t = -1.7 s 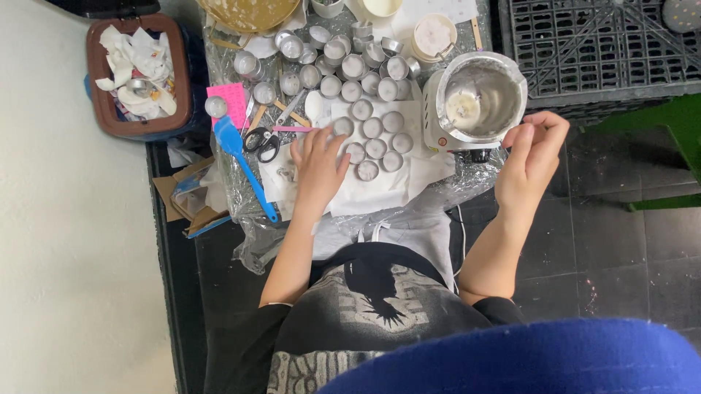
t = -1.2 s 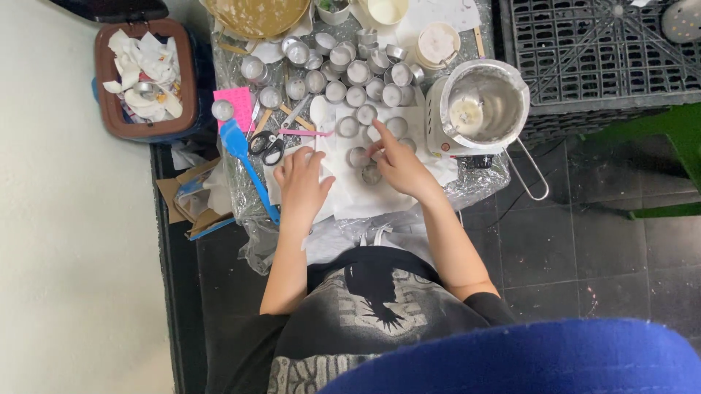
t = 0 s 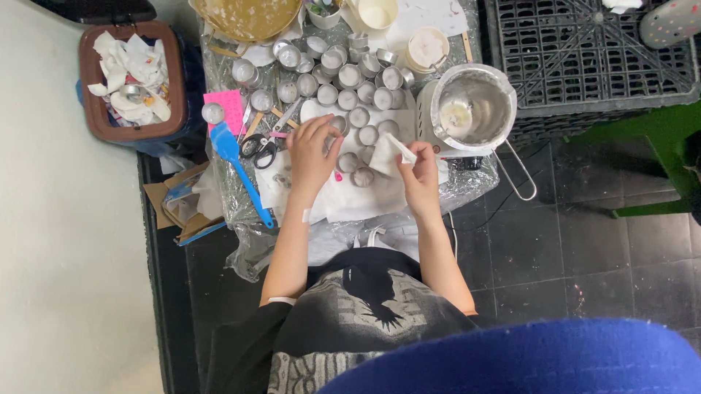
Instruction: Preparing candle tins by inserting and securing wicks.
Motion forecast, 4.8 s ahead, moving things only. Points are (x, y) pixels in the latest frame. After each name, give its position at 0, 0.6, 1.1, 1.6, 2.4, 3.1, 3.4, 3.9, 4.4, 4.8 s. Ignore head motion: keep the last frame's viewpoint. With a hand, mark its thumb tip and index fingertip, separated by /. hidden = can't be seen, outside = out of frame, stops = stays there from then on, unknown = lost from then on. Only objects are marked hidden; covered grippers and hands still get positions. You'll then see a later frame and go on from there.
white folded tissue: (390, 154) (380, 146) (369, 159) (393, 159) (399, 152) (394, 180) (391, 192) (387, 212) stops
small aluminum candle tin: (338, 125) (366, 154) (351, 148) (361, 156) (367, 160) (328, 159) (323, 158) (342, 167) stops
left hand: (341, 141)/(336, 137) (373, 172)/(361, 138) (341, 156)/(350, 132) (363, 169)/(362, 136) (372, 174)/(365, 138) (325, 166)/(337, 143) (317, 167)/(339, 143) (350, 175)/(360, 151) (349, 174)/(355, 158) (353, 175)/(358, 157)
right hand: (399, 158)/(407, 153) (384, 168)/(383, 136) (392, 180)/(370, 160) (405, 167)/(402, 144) (412, 167)/(408, 140) (329, 165)/(330, 149) (325, 145)/(320, 135) (374, 188)/(375, 178) stops

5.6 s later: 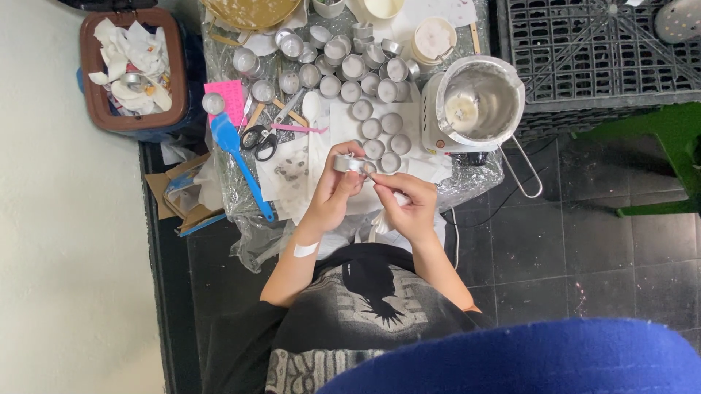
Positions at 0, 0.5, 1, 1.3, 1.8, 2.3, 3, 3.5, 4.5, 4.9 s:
white folded tissue: (389, 211) (392, 209) (393, 209) (394, 212) (397, 211) (398, 209) (457, 200) (467, 212) (420, 226) (413, 226)
small aluminum candle tin: (348, 164) (350, 164) (350, 162) (350, 163) (352, 166) (352, 164) (323, 136) (323, 137) (334, 154) (347, 168)
thin metal pick tool: (369, 175) (373, 170) (372, 171) (371, 179) (377, 178) (376, 177) (470, 141) (474, 153) (396, 173) (394, 177)
left hand: (353, 172)/(360, 154) (357, 173)/(361, 155) (357, 173)/(361, 153) (356, 173)/(360, 154) (361, 176)/(364, 156) (360, 175)/(363, 155) (336, 145)/(323, 130) (339, 148)/(320, 121) (316, 165)/(334, 132) (327, 177)/(354, 150)
right hand: (376, 187)/(376, 174) (379, 185)/(378, 173) (379, 185)/(378, 174) (380, 186)/(378, 175) (382, 186)/(381, 174) (383, 186)/(382, 176) (472, 158)/(479, 143) (478, 172)/(485, 159) (409, 191)/(408, 181) (401, 194)/(400, 185)

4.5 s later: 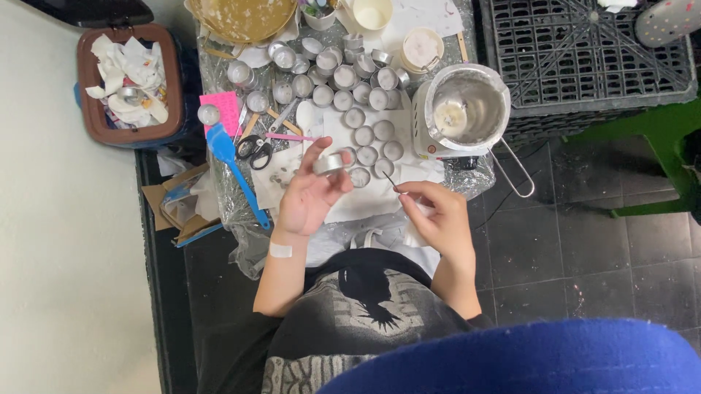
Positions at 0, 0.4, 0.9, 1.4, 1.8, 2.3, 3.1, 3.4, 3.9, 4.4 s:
white folded tissue: (414, 231) (408, 231) (394, 232) (385, 242) (380, 247) stops
small aluminum candle tin: (329, 163) (342, 177) (339, 186) stops
thin metal pick tool: (390, 181) (388, 184) (363, 198) (361, 198) (362, 196) (355, 203) (361, 198) (361, 195) (363, 192) (358, 200)
left hand: (311, 174)/(328, 142) (323, 185)/(348, 159) (339, 199)/(336, 185) (346, 203)/(334, 188) stops
right hand: (403, 197)/(401, 188) (395, 200)/(394, 192) (378, 212)/(374, 200) (377, 210)/(372, 201) (376, 209)/(369, 201) (369, 212)/(362, 207) (375, 208)/(367, 201) (374, 205)/(367, 199) (376, 203)/(368, 196) (374, 209)/(366, 204)

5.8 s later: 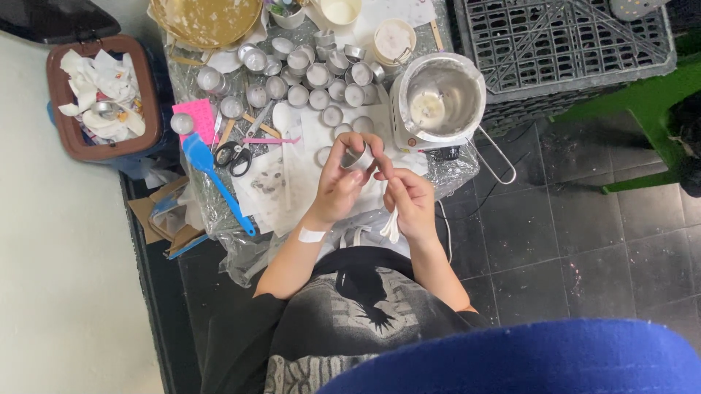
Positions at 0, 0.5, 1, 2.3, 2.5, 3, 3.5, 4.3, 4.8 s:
white folded tissue: (391, 222) (391, 219) (395, 213) (440, 184) (443, 186) (444, 187) (444, 193) (427, 202) (448, 173)
small aluminum candle tin: (357, 158) (360, 154) (375, 135) (436, 102) (433, 104) (435, 111) (412, 112) (393, 145) (417, 182)
thin metal pick tool: (380, 169) (384, 160) (396, 153) (446, 118) (455, 123) (452, 124) (458, 128) (444, 148) (527, 144)
left hand: (360, 173)/(360, 153) (364, 168)/(365, 145) (380, 148)/(383, 123) (435, 115)/(451, 83) (430, 116)/(445, 82) (436, 129)/(448, 85) (391, 100)/(437, 100) (376, 123)/(413, 159) (416, 203)/(419, 164)
right hand: (394, 179)/(380, 178) (397, 175)/(388, 162) (404, 168)/(395, 157) (452, 135)/(446, 127) (465, 136)/(460, 127) (463, 135)/(457, 127) (465, 139)/(460, 133) (448, 160)/(442, 153) (495, 145)/(482, 150)

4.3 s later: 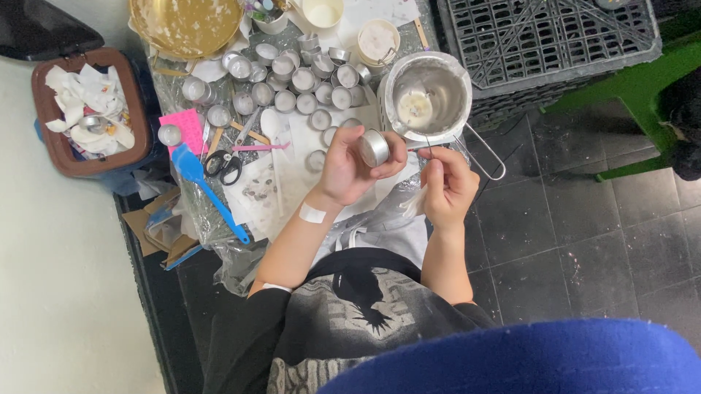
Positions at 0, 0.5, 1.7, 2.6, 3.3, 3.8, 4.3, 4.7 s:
white folded tissue: (415, 201) (434, 172) (382, 199) (378, 211) (380, 215) (381, 219) (374, 223) (374, 221)
small aluminum candle tin: (372, 148) (398, 183) hidden (277, 146) stops
small aluminum candle tin: (317, 162) (317, 162) (317, 162) (314, 164) (337, 186) (328, 175) (329, 174) (337, 173)
thin metal pick tool: (428, 147) (510, 140) (393, 138) (390, 155) (381, 161) (390, 159) (362, 177) (364, 174)
left hand: (357, 126)/(397, 160) (403, 204)/(403, 165) (315, 170)/(299, 139) (313, 180)/(308, 146) (324, 202)/(339, 166) (307, 187)/(336, 158) (305, 183)/(335, 160) (330, 186)/(339, 154)
right hand: (434, 158)/(427, 152) (479, 142)/(466, 147) (396, 155)/(386, 155) (389, 168)/(384, 184) (390, 174)/(388, 174) (390, 176)/(381, 175) (374, 187)/(373, 176) (376, 183)/(377, 175)

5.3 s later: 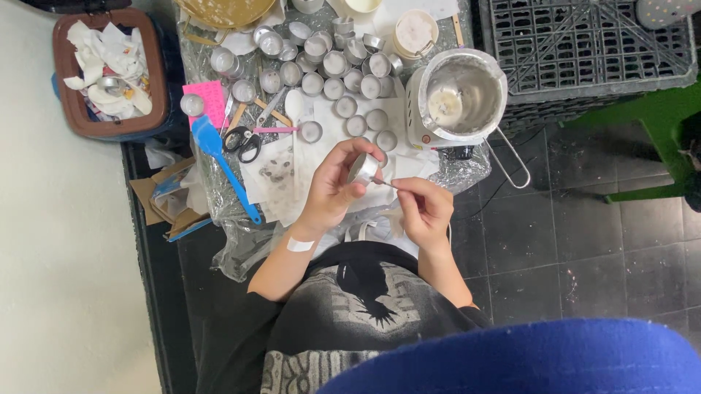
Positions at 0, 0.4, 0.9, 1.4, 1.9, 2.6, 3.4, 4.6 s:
small aluminum candle tin: (363, 169) (356, 172) (354, 171) (360, 175) (363, 179) (359, 182) (363, 184) (372, 184)
thin metal pick tool: (384, 183) (385, 181) (379, 184) (380, 191) (386, 186) (381, 197) (384, 199) (392, 203)
left hand: (362, 192)/(371, 151) (369, 199)/(361, 152) (370, 201)/(356, 153) (377, 199)/(365, 152) (380, 198)/(369, 153) (377, 201)/(362, 154) (378, 205)/(365, 155) (385, 209)/(374, 155)

